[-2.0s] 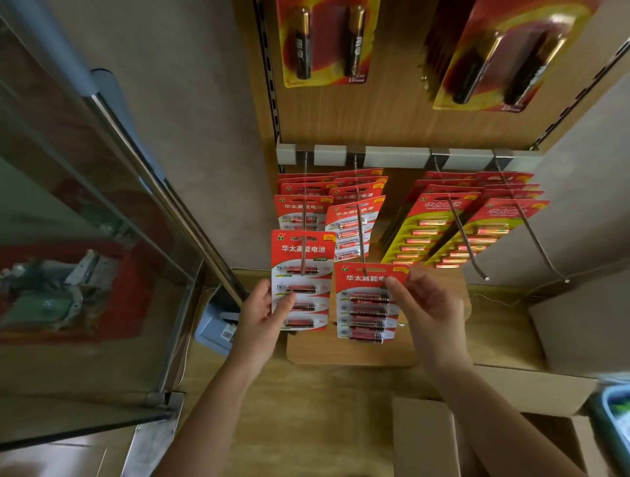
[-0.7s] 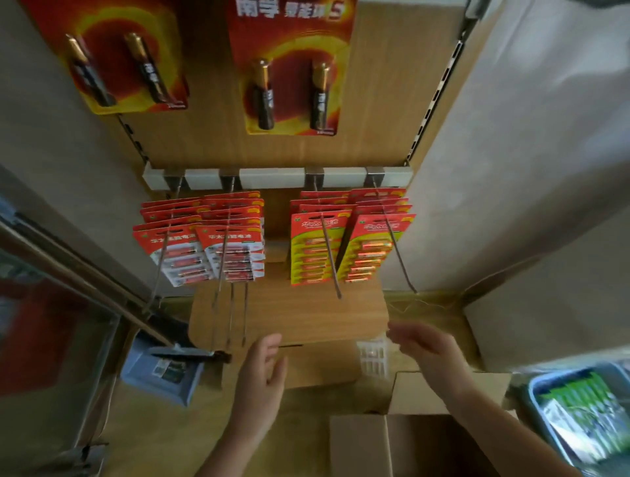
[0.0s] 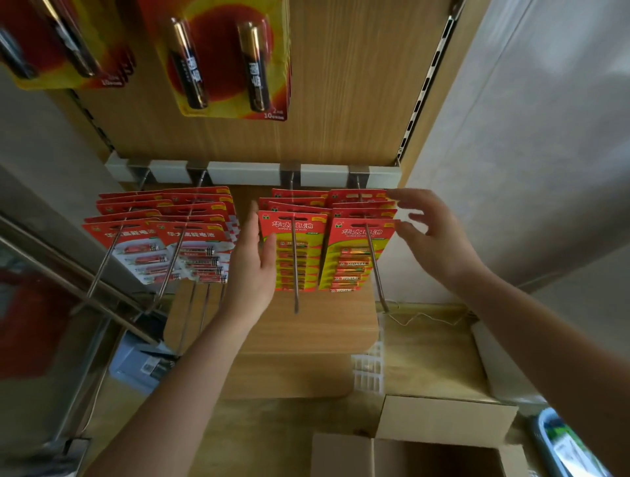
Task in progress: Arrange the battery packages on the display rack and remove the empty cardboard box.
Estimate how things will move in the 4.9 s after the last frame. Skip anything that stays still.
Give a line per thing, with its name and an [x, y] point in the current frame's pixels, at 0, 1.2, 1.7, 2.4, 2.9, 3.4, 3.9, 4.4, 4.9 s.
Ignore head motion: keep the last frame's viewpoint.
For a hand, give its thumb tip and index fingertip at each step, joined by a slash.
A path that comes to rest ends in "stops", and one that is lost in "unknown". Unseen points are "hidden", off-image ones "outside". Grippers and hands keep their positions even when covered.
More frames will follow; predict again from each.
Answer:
left hand: [275, 234]/[258, 196] [269, 219]/[263, 191] [272, 238]/[264, 211] [337, 270]/[327, 243] [273, 338]/[283, 334] [46, 258]/[56, 229] [107, 227]/[109, 216] [112, 226]/[105, 171] [104, 223]/[116, 183]
right hand: [393, 214]/[383, 187] [318, 177]/[314, 177] [329, 170]/[320, 172] [384, 237]/[384, 227] [410, 226]/[396, 214] [209, 231]/[197, 217] [204, 220]/[212, 219] [193, 224]/[188, 162] [189, 215]/[194, 175]

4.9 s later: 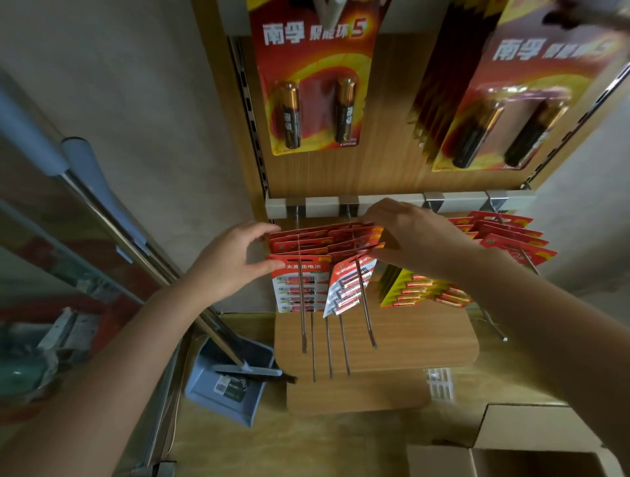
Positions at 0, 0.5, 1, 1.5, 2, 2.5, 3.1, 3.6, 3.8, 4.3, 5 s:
open cardboard box: [522, 457] [522, 457] [522, 457] [522, 457] [522, 457] [522, 457] [522, 457] [522, 457] [522, 457] [522, 457] outside
left hand: [286, 261]/[284, 223] [223, 163]/[227, 136] [299, 83]/[272, 2] [298, 82]/outside [377, 173]/[406, 131] [484, 10]/outside [473, 214]/[464, 175] [512, 466]/[514, 450] outside outside outside
right hand: [364, 250]/[357, 211] [378, 195]/[366, 167] [339, 103]/[358, 17] [328, 96]/outside [592, 186]/[595, 173] outside/[526, 19] outside/[613, 194] outside outside outside outside

